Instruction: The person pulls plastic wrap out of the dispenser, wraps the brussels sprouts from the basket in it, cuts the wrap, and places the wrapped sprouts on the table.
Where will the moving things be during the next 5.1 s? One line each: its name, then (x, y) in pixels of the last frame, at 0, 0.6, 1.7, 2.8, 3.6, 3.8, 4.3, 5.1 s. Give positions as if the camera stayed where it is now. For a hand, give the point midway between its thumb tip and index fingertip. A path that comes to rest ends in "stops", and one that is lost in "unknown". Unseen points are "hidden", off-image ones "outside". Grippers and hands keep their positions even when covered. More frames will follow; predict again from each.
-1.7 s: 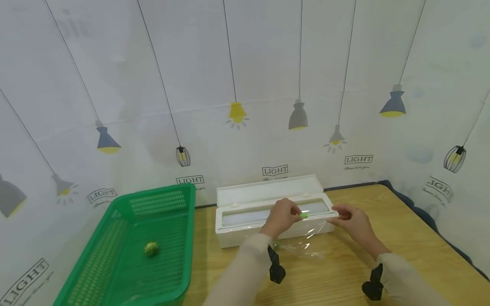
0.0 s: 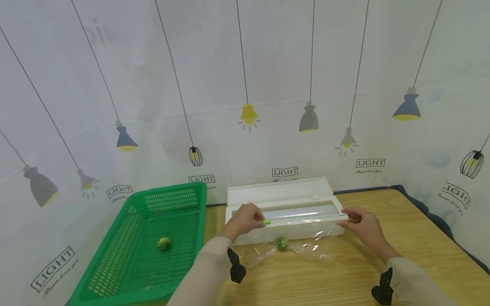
green slide cutter: (266, 222) (254, 223) (231, 225) hidden (230, 225) stops
sheet of clear plastic wrap: (291, 242) (291, 242) (291, 242) (289, 241) (290, 248) (290, 249) stops
left hand: (264, 220) (251, 220) (230, 222) (250, 224) (253, 239) (251, 243) (251, 256) (250, 259)
right hand: (336, 213) (336, 213) (335, 213) (333, 215) (334, 232) (335, 238) (337, 249) (335, 250)

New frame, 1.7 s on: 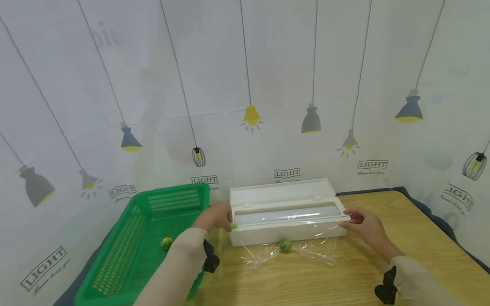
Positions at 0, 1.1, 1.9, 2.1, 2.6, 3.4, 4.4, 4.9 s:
sheet of clear plastic wrap: (291, 243) (292, 241) (293, 248) (293, 249) (294, 251) (293, 253) (293, 252) (286, 249)
left hand: (232, 222) (253, 225) (256, 239) (254, 244) (253, 256) (252, 259) (267, 250) (278, 245)
right hand: (338, 214) (335, 216) (336, 233) (337, 239) (339, 250) (337, 251) (314, 240) (290, 240)

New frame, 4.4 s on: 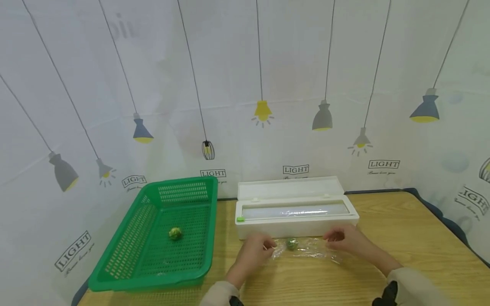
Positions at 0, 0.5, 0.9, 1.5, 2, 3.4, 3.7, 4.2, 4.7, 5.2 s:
brussels sprout: (292, 244) (292, 242) (292, 242) (298, 248) (301, 262) (300, 272) stops
sheet of clear plastic wrap: (301, 247) (294, 245) (292, 245) (297, 249) (304, 270) (299, 274) (299, 274) (301, 272) (298, 266) (299, 268)
left hand: (273, 244) (285, 241) (285, 240) (293, 244) (297, 253) (288, 253) (293, 254) (296, 255) stops
right hand: (321, 237) (296, 236) (293, 237) (299, 245) (302, 261) (301, 280) (303, 282) (305, 281) (302, 272) (304, 263)

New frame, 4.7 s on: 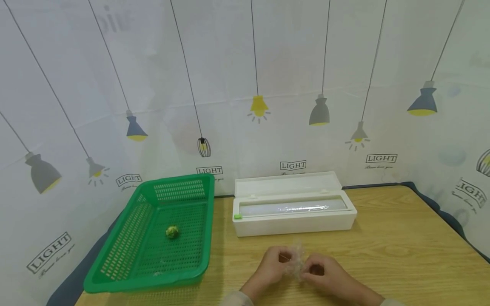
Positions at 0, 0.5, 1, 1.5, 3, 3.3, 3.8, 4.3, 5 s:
right hand: (300, 268) (302, 260) (298, 254) (301, 260) (300, 253) (301, 252) (296, 251) (295, 249) (296, 254)

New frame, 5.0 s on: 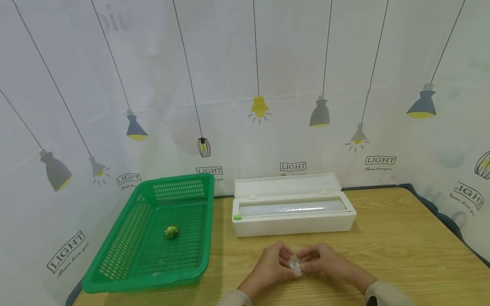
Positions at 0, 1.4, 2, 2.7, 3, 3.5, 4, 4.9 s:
brussels sprout: (295, 264) (296, 258) (296, 254) (296, 251) (296, 249) (295, 247) (297, 247) (307, 247)
sheet of clear plastic wrap: (295, 265) (295, 256) (295, 254) (296, 251) (296, 249) (295, 248) (297, 248) (307, 248)
left hand: (295, 259) (293, 248) (293, 246) (295, 246) (294, 245) (292, 242) (294, 243) (303, 242)
right hand: (295, 255) (294, 250) (295, 245) (295, 248) (298, 247) (296, 242) (296, 245) (306, 241)

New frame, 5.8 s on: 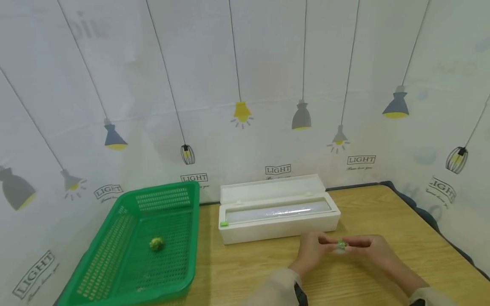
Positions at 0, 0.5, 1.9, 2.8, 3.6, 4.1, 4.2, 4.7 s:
brussels sprout: (341, 245) (359, 241) stops
sheet of clear plastic wrap: (341, 247) (359, 242) stops
left hand: (333, 239) (349, 235) (347, 231) (296, 222) (253, 212) (237, 213) stops
right hand: (339, 239) (356, 234) (365, 226) (311, 211) (305, 200) (315, 199) (317, 200) (320, 203)

